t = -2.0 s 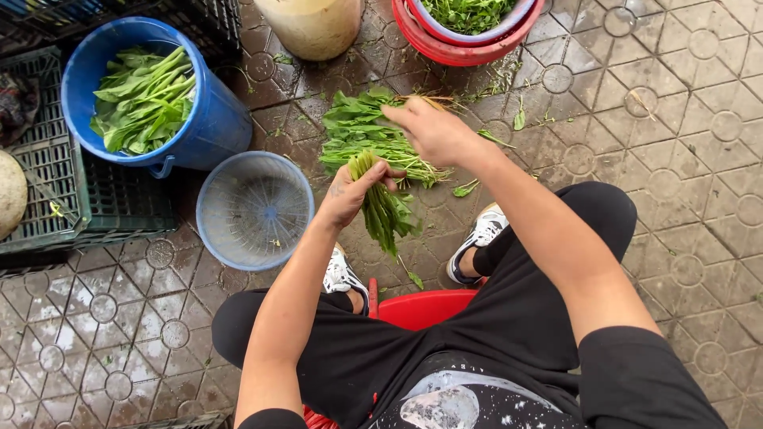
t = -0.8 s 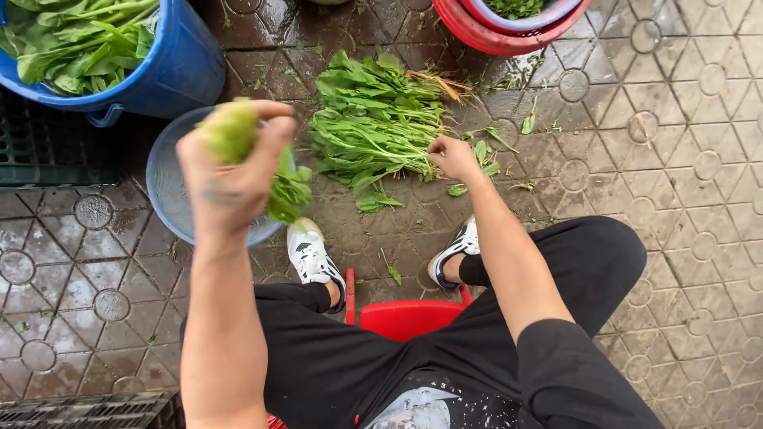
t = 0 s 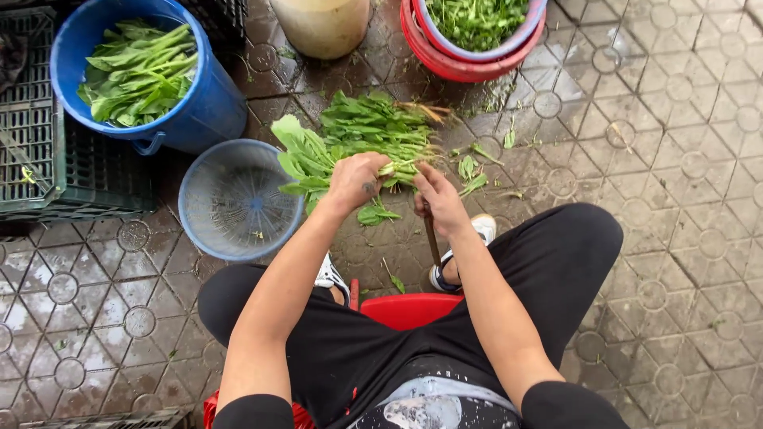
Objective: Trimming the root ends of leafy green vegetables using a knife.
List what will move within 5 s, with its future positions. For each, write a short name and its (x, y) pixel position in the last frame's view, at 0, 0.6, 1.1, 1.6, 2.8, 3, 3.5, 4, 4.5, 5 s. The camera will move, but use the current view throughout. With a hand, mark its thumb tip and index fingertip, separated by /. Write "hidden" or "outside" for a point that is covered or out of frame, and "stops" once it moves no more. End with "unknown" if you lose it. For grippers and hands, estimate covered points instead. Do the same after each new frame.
knife with wooden handle: (427, 219) (424, 215) (430, 201) (431, 179) (453, 187) (443, 202) (440, 205) (457, 199) (416, 204) (410, 189)
large bunch of leafy greens: (334, 169) (388, 206) (364, 186) (247, 118) (363, 185) (360, 192) (374, 201) (365, 208) (374, 195) (369, 204)
left hand: (388, 176)/(388, 172) (404, 159)/(403, 162) (370, 148)/(376, 148) (219, 89)/(232, 103) (404, 169)/(400, 171) (395, 163)/(391, 171) (411, 174)/(405, 175) (403, 180)/(399, 172) (383, 150)/(381, 153) (367, 152)/(376, 158)
right hand: (417, 175)/(417, 167) (400, 188)/(408, 171) (409, 166)/(412, 162) (422, 180)/(432, 179) (431, 159)/(433, 157) (459, 157)/(428, 162) (434, 161)/(430, 155) (440, 164)/(439, 160) (390, 181)/(394, 170) (383, 186)/(380, 172)

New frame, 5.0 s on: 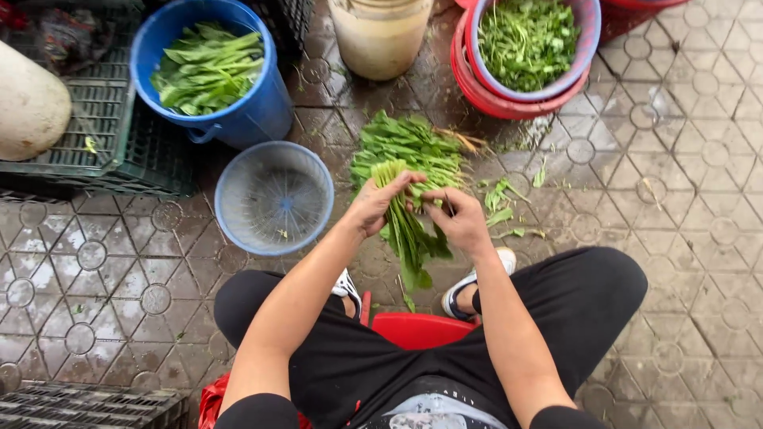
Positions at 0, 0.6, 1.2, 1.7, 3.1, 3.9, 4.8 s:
knife with wooden handle: (448, 212) hidden hidden (477, 208) (494, 236) (488, 246) (458, 231)
large bunch of leafy greens: (405, 220) (335, 157) (352, 140) (340, 138) (411, 219) (404, 226) (419, 231)
left hand: (412, 171)/(418, 178) (346, 141)/(343, 124) (370, 112)/(372, 96) (342, 105)/(352, 107) (455, 205)/(450, 200) (448, 214)/(444, 209) (423, 189)/(424, 176)
right hand: (422, 206)/(422, 192) (460, 213)/(466, 201) (456, 194)/(466, 187) (468, 205)/(472, 209) (511, 190)/(478, 189) (524, 199)/(510, 211) (428, 206)/(430, 200)

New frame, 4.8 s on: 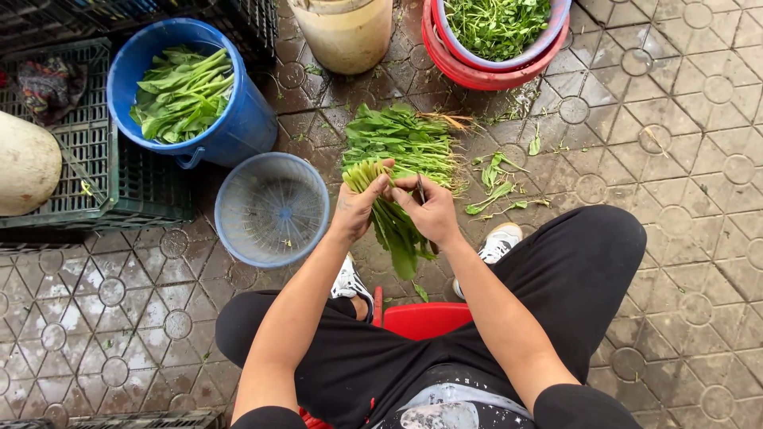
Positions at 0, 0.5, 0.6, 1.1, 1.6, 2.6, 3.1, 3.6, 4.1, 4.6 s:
knife with wooden handle: (426, 209) (462, 176) (483, 174) (445, 185) (459, 172) (435, 226) (433, 218) (459, 215) (476, 214) (470, 181)
large bunch of leafy greens: (391, 214) (371, 189) (350, 175) (283, 145) (343, 176) (399, 218) (394, 223) (302, 152) (286, 138) (319, 168)
left hand: (387, 173)/(388, 160) (365, 155)/(372, 161) (343, 144)/(351, 148) (272, 121)/(276, 113) (408, 177)/(411, 175) (415, 174)/(411, 172) (390, 177)/(395, 172) (277, 128)/(293, 132) (270, 110)/(279, 108) (394, 166)/(391, 171)
right hand: (393, 189)/(394, 182) (436, 140)/(441, 134) (467, 134)/(470, 127) (435, 182)/(436, 182) (424, 163)/(426, 160) (407, 201)/(418, 190) (402, 198)/(402, 192) (465, 174)/(467, 171) (448, 195)/(453, 193) (440, 161)/(438, 154)

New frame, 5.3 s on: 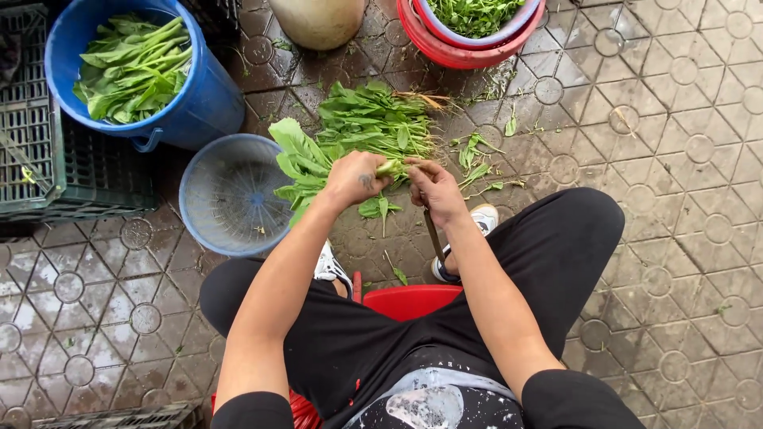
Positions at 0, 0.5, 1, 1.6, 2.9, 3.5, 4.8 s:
knife with wooden handle: (428, 214) (426, 197) (427, 218) (400, 194) hidden (333, 148) (236, 156)
large bunch of leafy greens: (328, 173) (367, 220) (369, 209) (368, 202) (370, 220) (344, 185) (186, 276)
left hand: (390, 181)/(387, 179) (404, 189)/(398, 188) (382, 168)/(377, 173) (365, 155)/(370, 151) (398, 189)/(401, 187) (363, 197)/(305, 105) (205, 262)/(181, 246)
right hand: (409, 168)/(408, 159) (404, 170)/(402, 147) (388, 191)/(402, 169) (379, 189)/(376, 182) (353, 176)/(332, 140) (331, 132)/(300, 133) (218, 177)/(222, 165)

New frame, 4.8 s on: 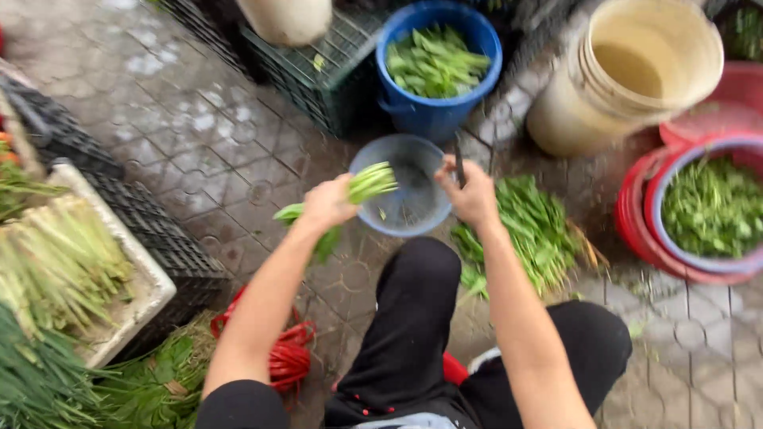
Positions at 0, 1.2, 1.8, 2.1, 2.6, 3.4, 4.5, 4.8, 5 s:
knife with wooden handle: (460, 174) (426, 209) (422, 208) (437, 213) (486, 260) (567, 338) (625, 325) (625, 334) (558, 340)
large bunch of leafy greens: (337, 205) (394, 189) (397, 182) (399, 185) (403, 195) stops
small bunch of leafy greens: hidden hidden hidden hidden hidden hidden (545, 270) (520, 278) (505, 250)
left hand: (357, 208)/(353, 184) (410, 202)/(403, 170) (401, 201)/(396, 168) (398, 203)/(393, 173) (378, 220)/(377, 188) (511, 265)/(526, 238) (552, 260)/(561, 257) (570, 282)/(571, 284) (562, 275)/(551, 272)
right hand: (438, 175)/(445, 170) (417, 195)/(417, 197) (410, 195)/(413, 201) (431, 203)/(426, 199) (544, 323)/(547, 328) (555, 322)/(561, 323) (601, 300)/(605, 297) (635, 311)/(618, 298) (584, 312)/(572, 297)

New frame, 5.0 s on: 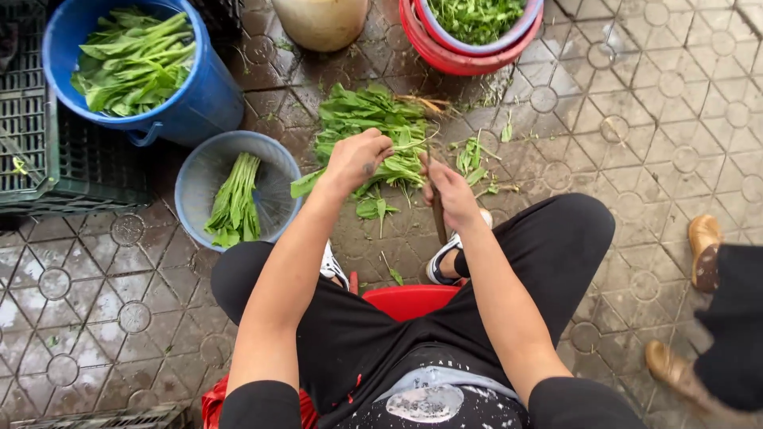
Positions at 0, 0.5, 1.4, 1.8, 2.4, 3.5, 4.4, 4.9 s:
knife with wooden handle: (435, 199) (474, 183) (436, 162) (443, 142) (432, 211) (427, 223) (434, 218) (434, 209)
small bunch of leafy greens: (340, 170) (358, 190) (371, 185) (364, 152) (289, 124) (291, 138) (360, 194) (367, 210)
left hand: (394, 149)/(388, 153) (396, 165)/(393, 169) (401, 158)/(406, 157) (361, 118)/(374, 120) (279, 91)/(278, 85) (296, 127)/(296, 123) (389, 174)/(389, 177) (405, 194)/(403, 195)
right hand: (431, 162)/(419, 157) (511, 152)/(488, 159) (408, 160)/(410, 156) (417, 130)/(414, 126) (423, 193)/(422, 197) (419, 206)/(422, 210) (430, 178)/(416, 171) (444, 160)/(435, 161)

